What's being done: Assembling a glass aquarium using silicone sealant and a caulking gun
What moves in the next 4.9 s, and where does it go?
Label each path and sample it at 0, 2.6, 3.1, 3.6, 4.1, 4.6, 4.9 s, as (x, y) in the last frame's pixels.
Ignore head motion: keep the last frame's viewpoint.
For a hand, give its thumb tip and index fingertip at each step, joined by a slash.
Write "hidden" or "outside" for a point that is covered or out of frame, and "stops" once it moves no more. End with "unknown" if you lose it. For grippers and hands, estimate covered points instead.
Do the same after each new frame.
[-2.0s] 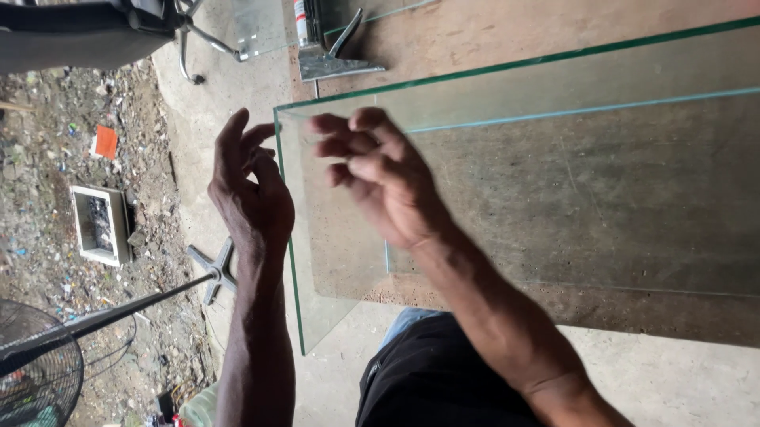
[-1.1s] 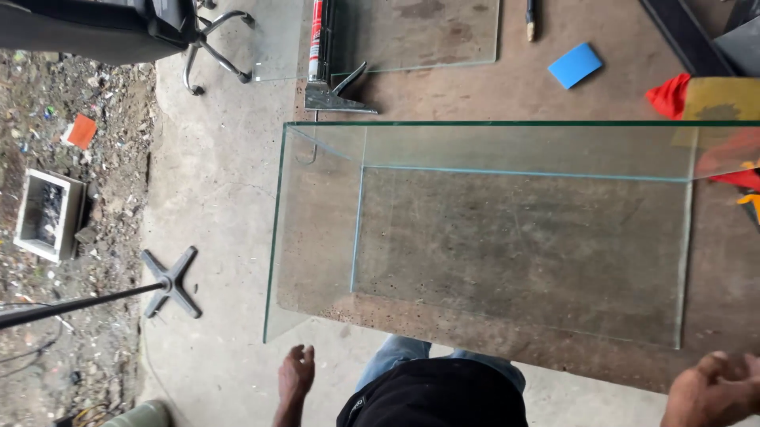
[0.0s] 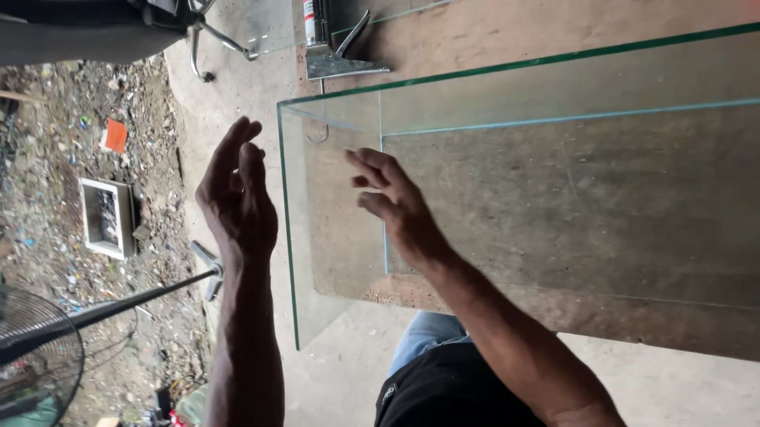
yellow and black utility knife: hidden outside outside outside outside (454, 320) (395, 239)
right hand: (365, 195)/(360, 152) outside outside outside/(547, 422) outside/(460, 423) (447, 321)/(433, 299) (393, 232)/(384, 217)

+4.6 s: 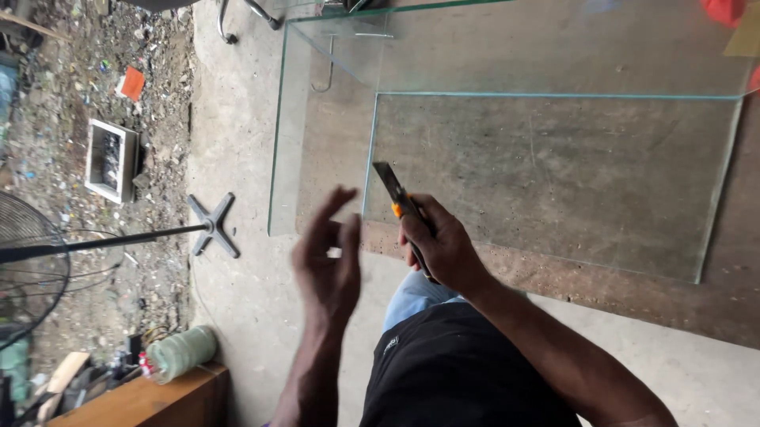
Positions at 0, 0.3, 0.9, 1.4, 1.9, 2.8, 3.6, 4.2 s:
yellow and black utility knife: (407, 218) (373, 157) (319, 125) (309, 118) (320, 121) (308, 114) (393, 170) (406, 177)
left hand: (358, 212)/(351, 185) (260, 95)/(255, 72) (279, 39)/(285, 19) (279, 41)/(287, 22) (278, 43)/(290, 25) (276, 44)/(289, 26) (322, 55)/outside (269, 17)/outside
right hand: (401, 217)/(395, 204) (371, 146)/(367, 140) (324, 110)/(331, 104) (311, 105)/(321, 92) (320, 106)/(328, 96) (309, 104)/(315, 89) (395, 166)/(398, 145) (411, 174)/(412, 155)

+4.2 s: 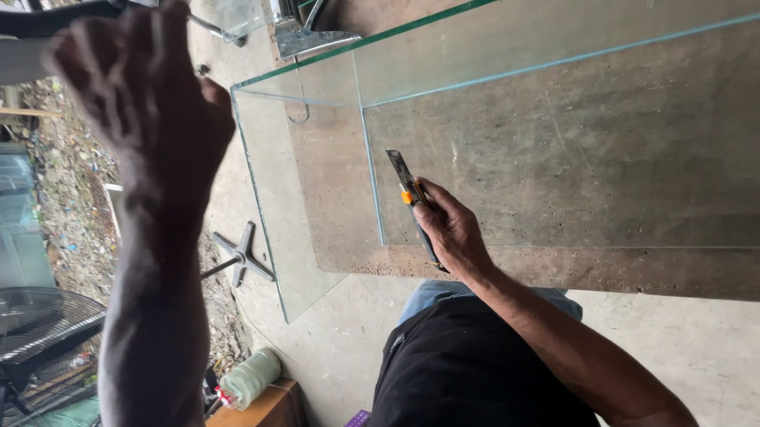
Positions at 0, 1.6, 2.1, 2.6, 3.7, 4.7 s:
yellow and black utility knife: (416, 211) outside stops
metal caulking gun with sealant tube: (285, 14) (285, 14) outside outside outside (450, 254)
left hand: (204, 94)/(173, 21) (217, 138)/(233, 139) (303, 16)/(273, 19) (224, 24)/(221, 41) outside (405, 195)/(422, 199)
right hand: (421, 210)/(416, 182) (728, 328)/(737, 310) unknown

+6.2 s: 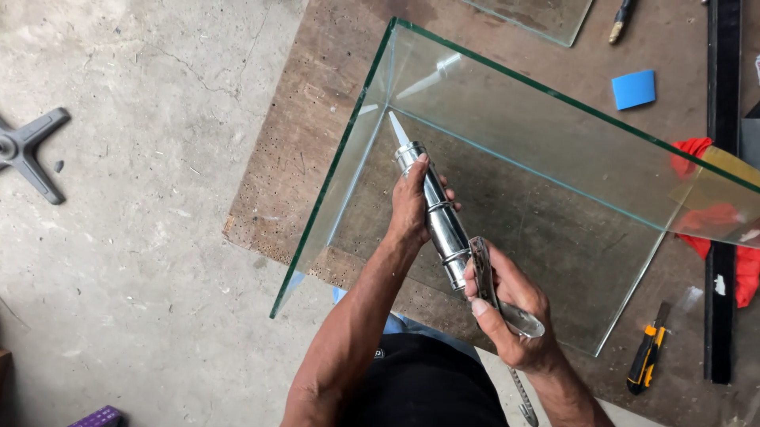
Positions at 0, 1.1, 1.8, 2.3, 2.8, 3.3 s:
metal caulking gun with sealant tube: (442, 223) (439, 208) stops
left hand: (426, 156)/(433, 171) (422, 145)/(422, 156) stops
right hand: (478, 302)/(480, 241) (475, 272)/(473, 229) (474, 270)/(471, 227) (475, 270)/(471, 231) (476, 270)/(471, 234) (481, 275)/(480, 231)

